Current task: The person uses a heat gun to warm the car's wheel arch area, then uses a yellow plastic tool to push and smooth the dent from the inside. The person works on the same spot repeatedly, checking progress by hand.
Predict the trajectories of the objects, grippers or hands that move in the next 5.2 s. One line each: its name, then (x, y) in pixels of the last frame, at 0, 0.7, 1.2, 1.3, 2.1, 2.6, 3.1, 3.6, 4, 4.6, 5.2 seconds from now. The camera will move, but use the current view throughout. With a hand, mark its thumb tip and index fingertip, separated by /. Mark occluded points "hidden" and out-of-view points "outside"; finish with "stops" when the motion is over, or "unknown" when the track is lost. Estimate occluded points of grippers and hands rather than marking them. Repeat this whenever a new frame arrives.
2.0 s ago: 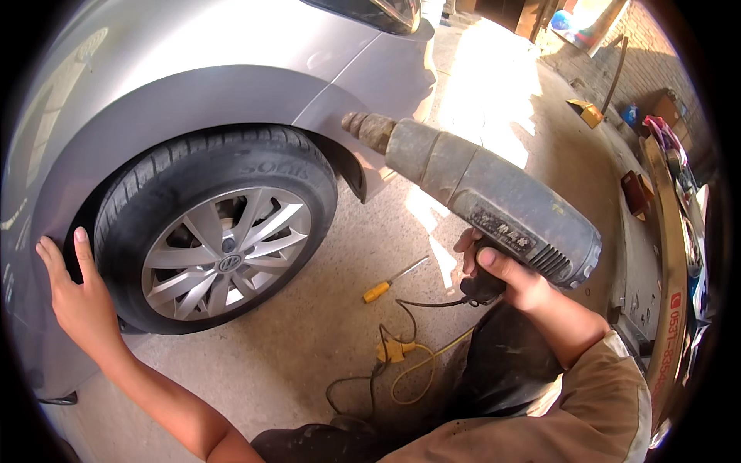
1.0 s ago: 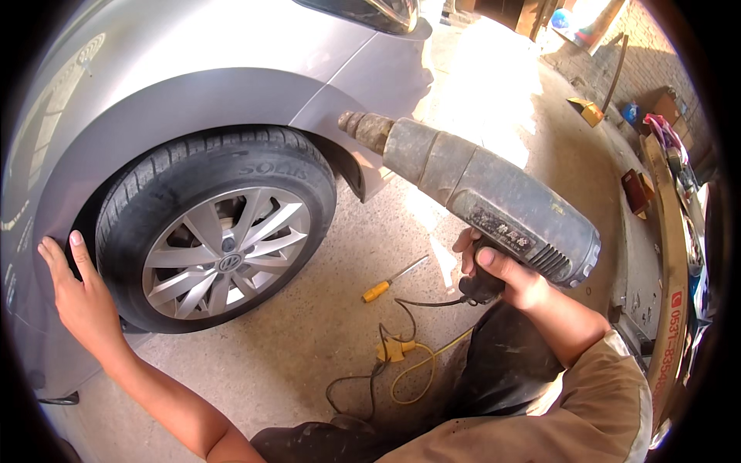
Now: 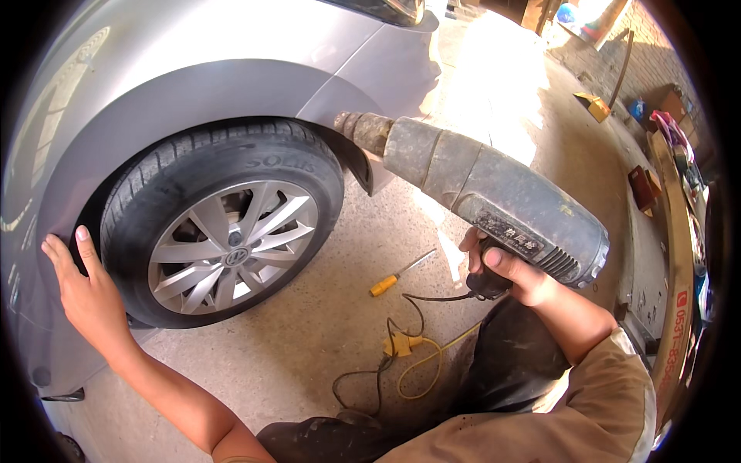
gray corded heat gun: (505, 200) (509, 185) (514, 182) (518, 178) (515, 174) (489, 194) (499, 188) (517, 178) (491, 204) (492, 197) (496, 196)
left hand: (80, 230)/(50, 233) (83, 230)/(49, 232) (82, 230)/(50, 232) (82, 228)/(49, 232) (82, 229)/(49, 231) (81, 229)/(50, 232) (81, 228)/(49, 231) (81, 227)/(49, 232) (82, 227)/(50, 232) (82, 228)/(50, 232) (118, 205)/(63, 232)
right hand: (486, 256)/(469, 236) (495, 245)/(482, 224) (499, 242)/(488, 218) (502, 237)/(484, 215) (501, 233)/(487, 217) (485, 253)/(467, 237) (488, 250)/(476, 229) (498, 242)/(487, 219) (483, 260)/(465, 246) (481, 255)/(465, 245) (486, 258)/(471, 236)

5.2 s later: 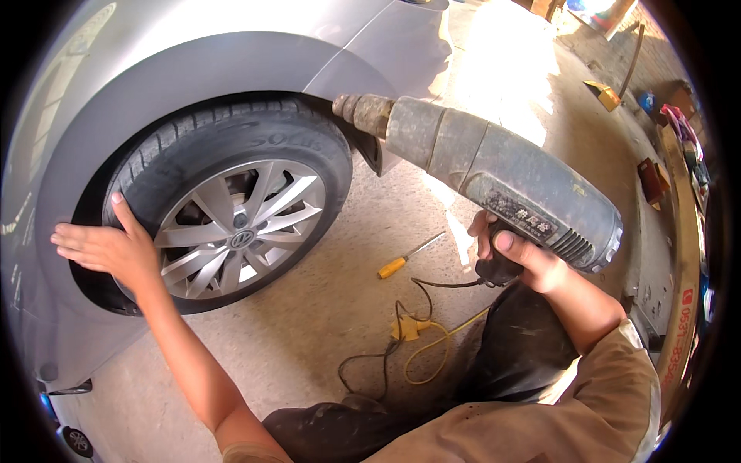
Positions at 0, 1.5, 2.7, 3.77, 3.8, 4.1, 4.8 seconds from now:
gray corded heat gun: (511, 176) (514, 151) (491, 186) (508, 160) (503, 164) (489, 174) (492, 178)
left hand: (117, 191)/(62, 223) (118, 208)/(106, 192) (118, 216)/(106, 197) stops
right hand: (501, 241)/(485, 218) (514, 224)/(504, 197) (481, 242)/(467, 218) (495, 217)/(478, 209) (493, 219)/(477, 211) (485, 227)/(468, 219) (484, 230)/(467, 218)

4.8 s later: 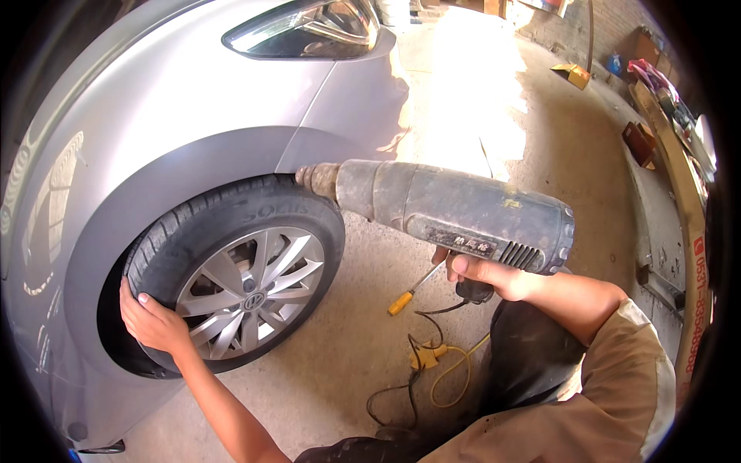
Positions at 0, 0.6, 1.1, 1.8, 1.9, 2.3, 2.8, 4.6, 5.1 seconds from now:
gray corded heat gun: (454, 211) (456, 204) (446, 217) (450, 209) (457, 202) (452, 209) (454, 203) (457, 202) (467, 195)
right hand: (454, 260)/(440, 251) (457, 257)/(443, 253) (450, 267)/(438, 258) (453, 261)/(440, 253) (458, 251)/(444, 245) (453, 260)/(442, 250) (453, 253)/(444, 246) (454, 256)/(445, 239) (457, 252)/(447, 234)

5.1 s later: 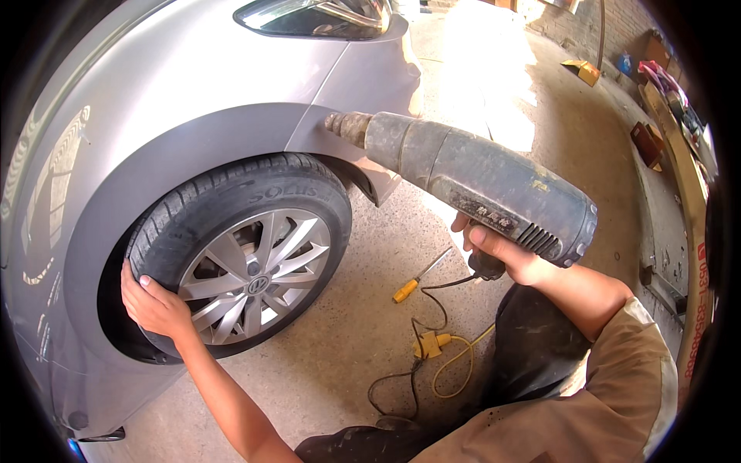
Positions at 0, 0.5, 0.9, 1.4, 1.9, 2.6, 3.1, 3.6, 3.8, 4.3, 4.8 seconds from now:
gray corded heat gun: (479, 181) (467, 193) (463, 198) (472, 184) (475, 180) (476, 180) (475, 183) (466, 195) (479, 179) (470, 188) (591, 135)
right hand: (468, 239)/(458, 220) (465, 244)/(455, 228) (463, 252)/(453, 234) (468, 237)/(459, 228) (470, 233)/(461, 230) (469, 236)/(460, 230) (470, 239)/(459, 227) (465, 247)/(455, 234) (470, 235)/(460, 230) (469, 240)/(459, 235) (584, 163)/(574, 154)

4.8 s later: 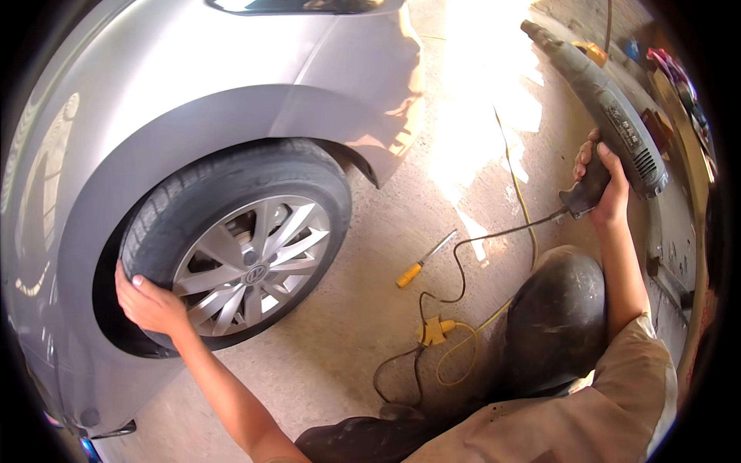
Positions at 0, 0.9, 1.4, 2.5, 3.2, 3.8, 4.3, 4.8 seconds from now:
gray corded heat gun: (607, 118) (593, 259) (587, 255) (572, 225) stops
yellow-handled screwdriver: (420, 265) (430, 255) (447, 213) (359, 151) (340, 149) (328, 133) (326, 132) (323, 144)
left hand: (135, 276)/(120, 261) (415, 279)/(403, 272) (428, 259)/(420, 250) (345, 149)/(377, 148) (323, 152)/(362, 151) (306, 141)/(352, 144) (310, 139)/(355, 141) (305, 150)/(350, 150)
right hand: (600, 147)/(588, 138) (590, 263)/(587, 263) (569, 270)/(568, 273) (359, 149)/(357, 206) (335, 136)/(326, 189) (328, 134)/(325, 182) (326, 132)/(323, 174) (323, 137)/(312, 188)

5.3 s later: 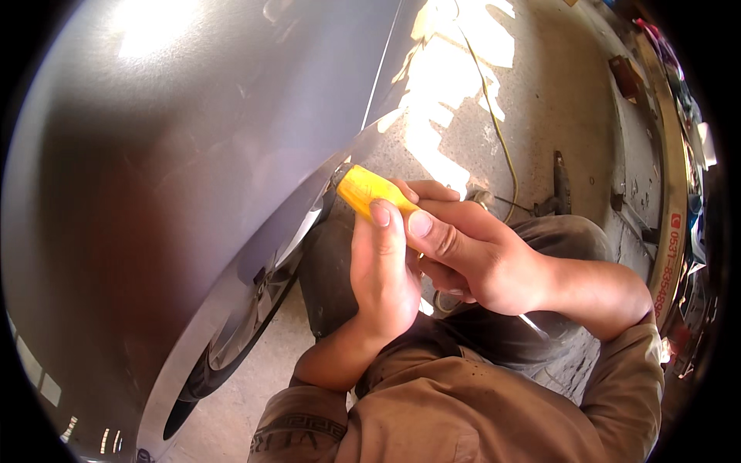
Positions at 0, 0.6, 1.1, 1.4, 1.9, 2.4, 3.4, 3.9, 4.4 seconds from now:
yellow-handled screwdriver: (413, 221) (407, 231) (403, 233) (412, 233) (404, 233) (410, 230) (415, 218) (419, 217) (414, 210)
left hand: (368, 204)/(418, 187) (356, 214)/(409, 206) (353, 213)/(405, 201) (356, 212)/(410, 205) (353, 217)/(405, 205) (359, 207)/(412, 198) (367, 191)/(420, 182) (371, 187)/(422, 177) (372, 180)/(420, 173)
right hand: (415, 211)/(390, 254) (406, 220)/(381, 257) (401, 223)/(383, 265) (415, 218)/(388, 262) (406, 224)/(376, 259) (411, 217)/(399, 262) (418, 202)/(392, 237) (423, 198)/(390, 225) (418, 190)/(381, 206)

